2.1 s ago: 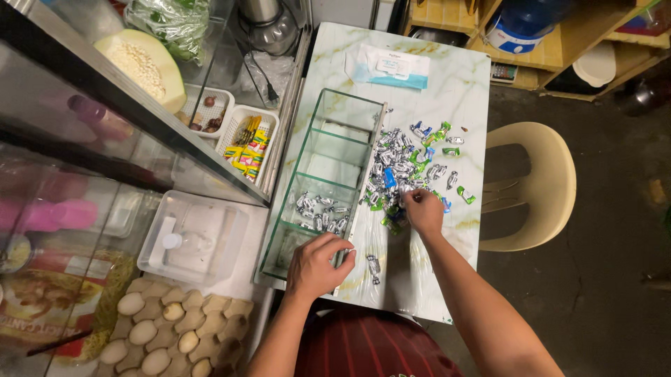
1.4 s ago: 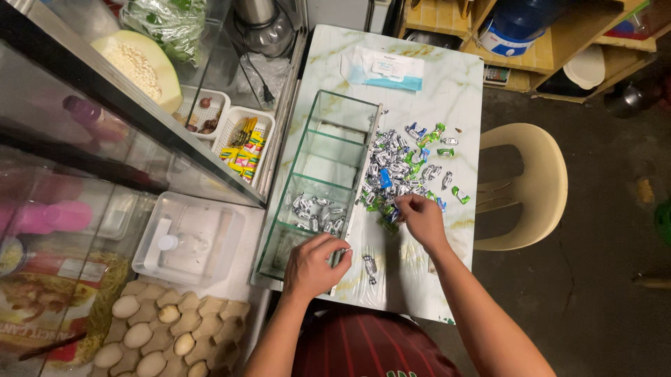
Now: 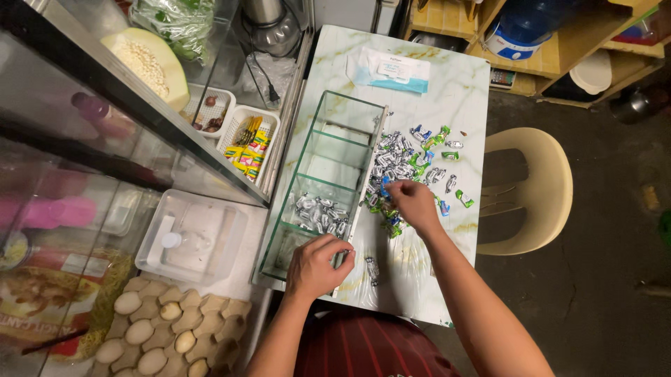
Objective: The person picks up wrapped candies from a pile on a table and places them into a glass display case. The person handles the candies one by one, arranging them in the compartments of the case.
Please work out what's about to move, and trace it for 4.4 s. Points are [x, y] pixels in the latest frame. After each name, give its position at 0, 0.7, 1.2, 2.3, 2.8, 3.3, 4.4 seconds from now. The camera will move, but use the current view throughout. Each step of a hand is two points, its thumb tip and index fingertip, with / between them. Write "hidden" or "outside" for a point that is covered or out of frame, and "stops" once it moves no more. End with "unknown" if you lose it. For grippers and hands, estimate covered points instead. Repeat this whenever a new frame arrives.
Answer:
silver wrapped candy: hidden [375, 195] [343, 195] hidden hidden hidden hidden
silver wrapped candy: hidden hidden hidden hidden [422, 202] [413, 192] hidden
right hand: [389, 185]/[386, 188] [377, 208]/[384, 203] [384, 185]/[380, 185] [397, 189]/[389, 193] [412, 207]/[419, 202] [415, 194]/[416, 198] [384, 188]/[391, 187]

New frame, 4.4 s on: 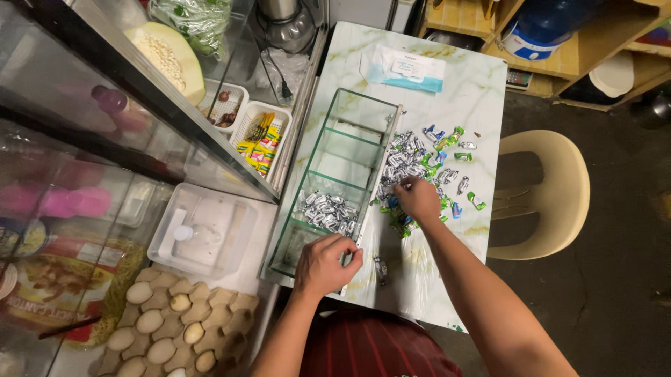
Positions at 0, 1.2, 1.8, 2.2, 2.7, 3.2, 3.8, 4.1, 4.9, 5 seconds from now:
silver wrapped candy: hidden [386, 187] [369, 182] hidden hidden hidden hidden hidden hidden hidden
silver wrapped candy: hidden hidden hidden hidden hidden hidden hidden [423, 203] [376, 197] [346, 211]
right hand: [394, 186]/[402, 185] [381, 198]/[388, 195] [384, 184]/[380, 184] [379, 197]/[383, 189] [380, 193]/[380, 197] [374, 203]/[378, 211] [421, 157]/[419, 161] [416, 209]/[427, 210] [382, 203]/[379, 204] [382, 198]/[379, 204]

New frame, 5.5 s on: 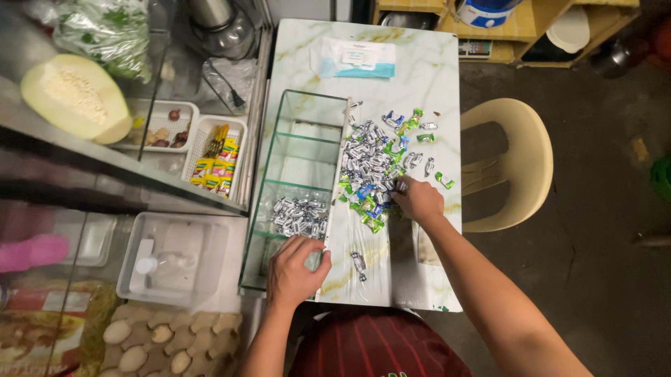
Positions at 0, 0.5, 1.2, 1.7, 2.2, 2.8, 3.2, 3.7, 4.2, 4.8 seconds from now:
silver wrapped candy: [401, 186] [409, 191] [327, 198] hidden hidden hidden hidden hidden hidden hidden
silver wrapped candy: hidden hidden hidden [395, 193] [389, 198] [371, 190] hidden hidden hidden hidden
right hand: [393, 196]/[401, 180] [398, 198]/[412, 189] [345, 207]/[337, 188] [386, 198]/[390, 193] [380, 206]/[386, 197] [374, 185]/[371, 182] [366, 184]/[369, 180] [357, 195]/[365, 186] [362, 175]/[356, 176] [375, 190]/[382, 187]

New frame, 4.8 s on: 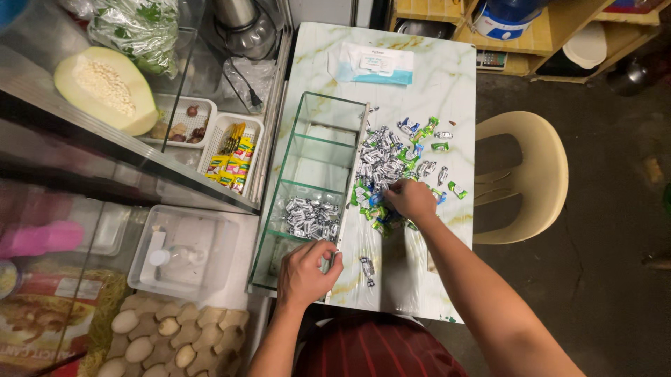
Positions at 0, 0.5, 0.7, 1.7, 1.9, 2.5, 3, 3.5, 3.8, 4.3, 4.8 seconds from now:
right hand: [386, 193]/[393, 190] [393, 183]/[394, 190] [381, 184]/[379, 184] [393, 180]/[399, 169] [386, 175]/[391, 171] [378, 180]/[384, 176] [383, 182]/[388, 181] [362, 178]/[360, 185] [376, 185]/[384, 183] [385, 182]/[392, 186] [367, 176]/[364, 183]

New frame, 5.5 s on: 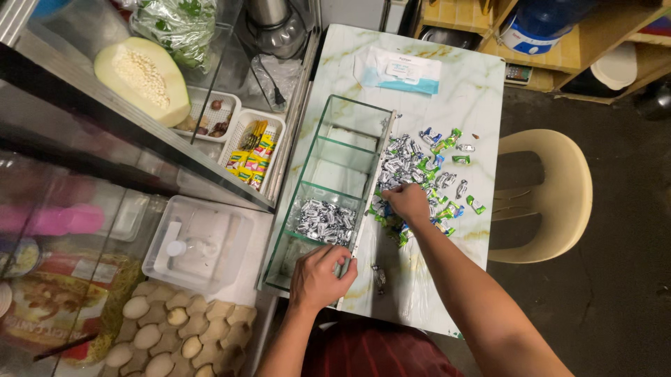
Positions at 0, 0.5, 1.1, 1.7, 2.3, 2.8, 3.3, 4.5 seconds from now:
silver wrapped candy: [391, 188] [363, 198] hidden hidden hidden hidden hidden hidden
silver wrapped candy: hidden hidden hidden hidden [432, 206] [413, 202] hidden hidden
right hand: [384, 193]/[391, 198] [368, 204]/[369, 205] [380, 184]/[392, 187] [385, 193]/[384, 195] [421, 208]/[429, 204] [410, 206]/[419, 211] [402, 199]/[397, 199] [390, 206]/[383, 205]

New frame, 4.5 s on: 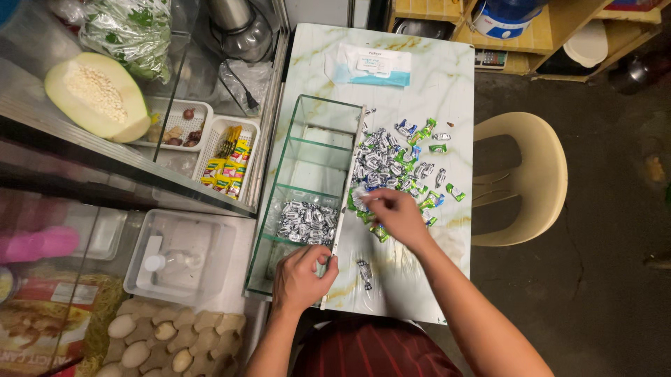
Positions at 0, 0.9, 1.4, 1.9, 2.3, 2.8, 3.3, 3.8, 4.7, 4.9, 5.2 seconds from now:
silver wrapped candy: hidden [413, 188] [334, 202] hidden hidden hidden hidden hidden hidden hidden hidden
silver wrapped candy: hidden hidden hidden hidden [419, 205] [375, 197] hidden hidden hidden hidden hidden
right hand: [368, 201]/[362, 200] [408, 194]/[413, 186] [348, 214]/[346, 205] [412, 213]/[417, 209] [410, 209]/[419, 204] [377, 206]/[375, 198] [421, 212]/[423, 208] [392, 198]/[397, 190] [385, 190]/[387, 185] [390, 189]/[396, 177] [388, 192]/[400, 187]

